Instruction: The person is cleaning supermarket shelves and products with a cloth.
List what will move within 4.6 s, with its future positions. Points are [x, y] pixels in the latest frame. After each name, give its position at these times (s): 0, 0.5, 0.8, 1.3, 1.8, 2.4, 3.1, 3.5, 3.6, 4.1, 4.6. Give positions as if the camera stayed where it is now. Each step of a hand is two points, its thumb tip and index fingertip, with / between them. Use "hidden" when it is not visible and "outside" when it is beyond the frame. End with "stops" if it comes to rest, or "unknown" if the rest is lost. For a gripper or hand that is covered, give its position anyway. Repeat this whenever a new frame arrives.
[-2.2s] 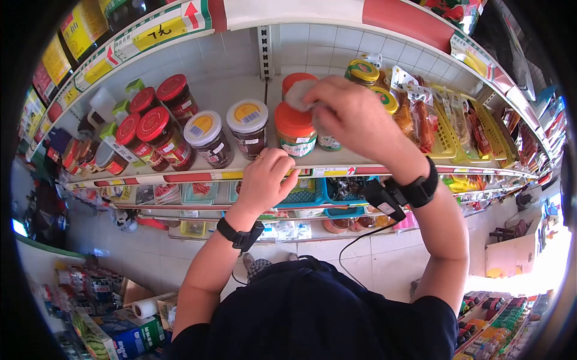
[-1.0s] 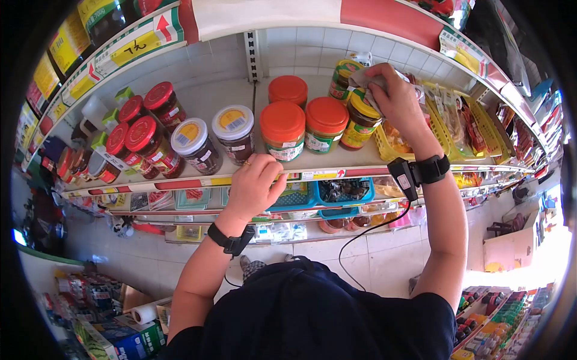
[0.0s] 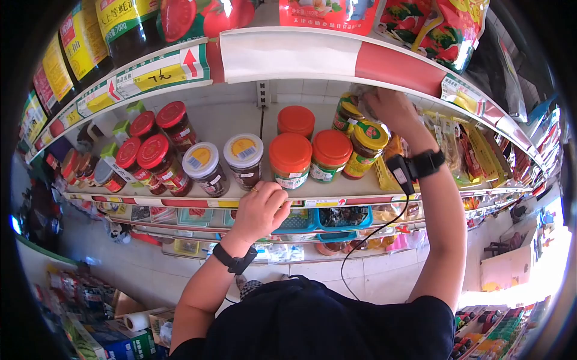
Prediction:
grey cleaning cloth: [365, 97] [366, 136] [369, 141] [400, 161] [440, 225] [435, 254] [415, 237] [430, 246] [440, 256] [432, 253] [431, 251]
glass sauce jar with yellow lid: [364, 150] [358, 160] [359, 162] [368, 171] [362, 215] [374, 245] [363, 244] [372, 245] [379, 255] [381, 247] [377, 244]
left hand: [288, 201]/[284, 197] [288, 202]/[284, 197] [291, 213]/[289, 205] [351, 218]/[350, 177] [388, 259]/[373, 208] [404, 289]/[396, 233] [398, 288]/[393, 243] [404, 286]/[396, 238] [403, 304]/[407, 260] [407, 273]/[385, 230] [410, 286]/[405, 234]
right hand: [366, 92]/[373, 81] [360, 143]/[371, 119] [364, 153]/[374, 123] [386, 176]/[404, 143] [456, 229]/[443, 198] [431, 246]/[433, 231] [416, 221]/[405, 214] [423, 248]/[427, 210] [438, 256]/[429, 209] [424, 254]/[419, 215] [438, 247]/[426, 211]

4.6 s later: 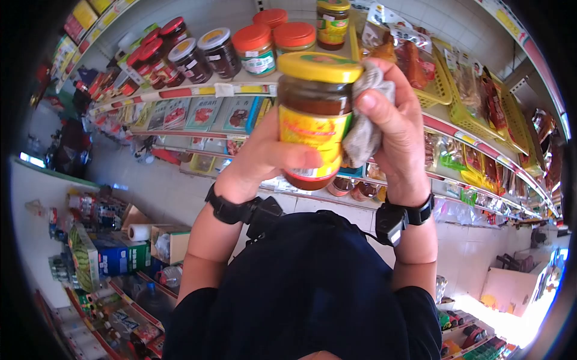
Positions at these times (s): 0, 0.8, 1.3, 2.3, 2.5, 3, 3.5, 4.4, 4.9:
grey cleaning cloth: [367, 117] [368, 130] [335, 141] [332, 90] [325, 97] [365, 66] [370, 53] [318, 73] [303, 76]
glass sauce jar with yellow lid: [315, 119] [327, 125] [287, 116] [290, 75] [293, 77] [308, 37] [319, 36] [332, 27] [332, 27]
left hand: [315, 156]/[336, 96] [326, 169]/[344, 102] [299, 150]/[300, 94] [296, 110]/[285, 59] [298, 110]/[289, 59] [295, 80]/[275, 24] [244, 95]/[238, 66] [258, 46]/[250, 17] [254, 46]/[249, 18]
right hand: [360, 92]/[358, 60] [372, 88]/[359, 73] [346, 149]/[337, 126] [293, 89]/[321, 46] [286, 89]/[322, 44] [320, 41]/[340, 11] [330, 39]/[331, 9] [280, 45]/[289, 16] [287, 43]/[284, 25]

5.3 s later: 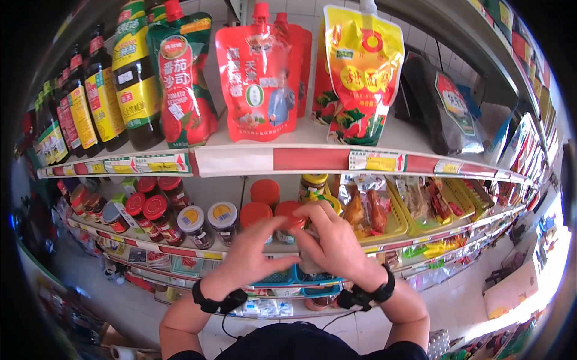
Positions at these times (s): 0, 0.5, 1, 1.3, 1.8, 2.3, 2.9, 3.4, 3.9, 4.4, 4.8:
grey cleaning cloth: [312, 256] [329, 251] [400, 258] [418, 266] [428, 282] [303, 316] [337, 310] [351, 313] [350, 298] [335, 305] [379, 299]
yellow and red spouted sauce pouch: [362, 76] [362, 76] [357, 76] [354, 74] [308, 100] [305, 299] [328, 316] [334, 310] [327, 301] [336, 291] [320, 286]
left hand: [293, 256]/[288, 218] [318, 262]/[316, 226] [366, 115]/[339, 77] [375, 117]/[354, 78] [399, 190]/[362, 102] [297, 328]/[290, 290] [330, 340]/[325, 303] [332, 338]/[326, 301] [331, 332]/[322, 291] [341, 323]/[330, 283] [341, 312]/[329, 279]
right hand: [296, 232]/[299, 215] [327, 266]/[327, 231] [390, 269]/[403, 240] [409, 275]/[420, 250] [423, 287]/[440, 256] [318, 324]/[327, 308] [351, 312]/[355, 299] [349, 332]/[350, 322] [358, 304]/[366, 285] [350, 308]/[352, 289] [374, 290]/[379, 275]

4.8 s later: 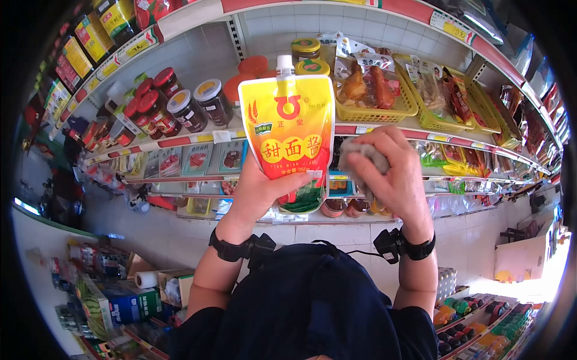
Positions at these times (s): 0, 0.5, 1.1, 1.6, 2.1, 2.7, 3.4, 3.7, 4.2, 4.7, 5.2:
grey cleaning cloth: [362, 165] [367, 168] [315, 148] [300, 171] [358, 164] [354, 167] [308, 132] [359, 192] [404, 150] [392, 108] outside
yellow and red spouted sauce pouch: [289, 142] [310, 146] [328, 153] [290, 119] [276, 121] [266, 124] [284, 170] [304, 142] [382, 103] [376, 80] [375, 76]
left hand: [312, 177]/[300, 134] [323, 178]/[317, 139] [337, 192]/[326, 142] [277, 126]/[294, 113] [255, 122]/[282, 106] [226, 120]/[262, 98] [280, 172]/[305, 166] [268, 121]/[298, 118] [327, 121]/[334, 112] [294, 145]/[302, 133] [289, 161]/[294, 144]
right hand: [355, 151]/[361, 130] [346, 165]/[350, 151] [338, 168]/[321, 156] [321, 197]/[301, 176] [359, 164]/[358, 141] [362, 171]/[361, 149] [317, 150]/[305, 122] [343, 173]/[340, 146] [397, 106]/[384, 102] [385, 68]/[378, 71] outside

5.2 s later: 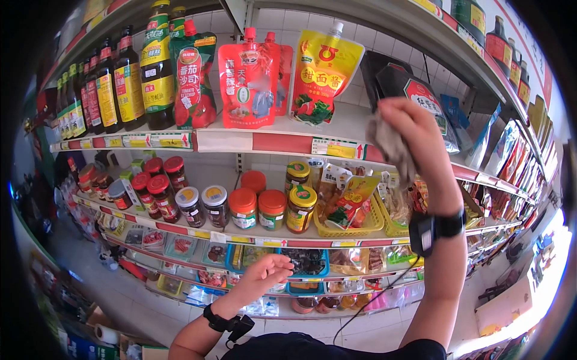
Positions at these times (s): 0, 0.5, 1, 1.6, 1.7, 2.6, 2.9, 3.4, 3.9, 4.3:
grey cleaning cloth: [389, 144] [357, 94] [424, 154] [342, 253] [305, 261] [293, 272] [316, 244] [313, 248] [307, 264] [302, 275]
yellow and red spouted sauce pouch: [323, 76] [325, 76] [393, 131] [293, 252] [297, 257] [288, 258] [294, 264] [289, 272] [311, 285] [265, 249]
left hand: [283, 270]/[287, 257] [272, 276]/[278, 268] [290, 281]/[292, 252] [306, 277]/[302, 251] [309, 285]/[306, 259] [283, 258]/[286, 246] [278, 251]/[298, 245] [264, 252]/[296, 253] [289, 260]/[294, 245] [238, 228]/[254, 224]
right hand: [386, 109]/[381, 109] [349, 59]/[347, 65] [425, 97]/[416, 106] [338, 257]/[347, 234] [319, 272]/[308, 257] [303, 288]/[294, 275] [323, 254]/[323, 238] [315, 261]/[313, 241] [337, 285]/[326, 269] [302, 274]/[292, 248]

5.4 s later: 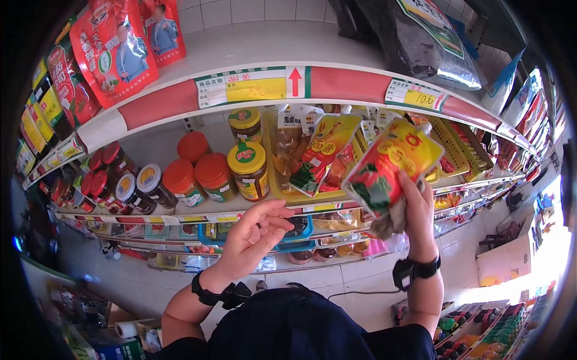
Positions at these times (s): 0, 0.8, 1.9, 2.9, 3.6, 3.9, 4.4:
grey cleaning cloth: [390, 219] [456, 91] [267, 33] [253, 31] [242, 36] [239, 28] [199, 50]
yellow and red spouted sauce pouch: [393, 166] [318, 119] hidden hidden hidden hidden hidden
left hand: [279, 233]/[283, 198] [175, 210]/[167, 183] [128, 149]/[108, 117] [128, 153]/[112, 122] [128, 150]/[112, 121] [130, 147]/[113, 119] [131, 143]/[109, 112]
right hand: [403, 170]/[394, 166] [485, 68]/[437, 33] [269, 30]/[266, 28] [237, 26]/[233, 29] [220, 29]/[214, 35] [221, 30]/[211, 36] [212, 48]/[199, 55]

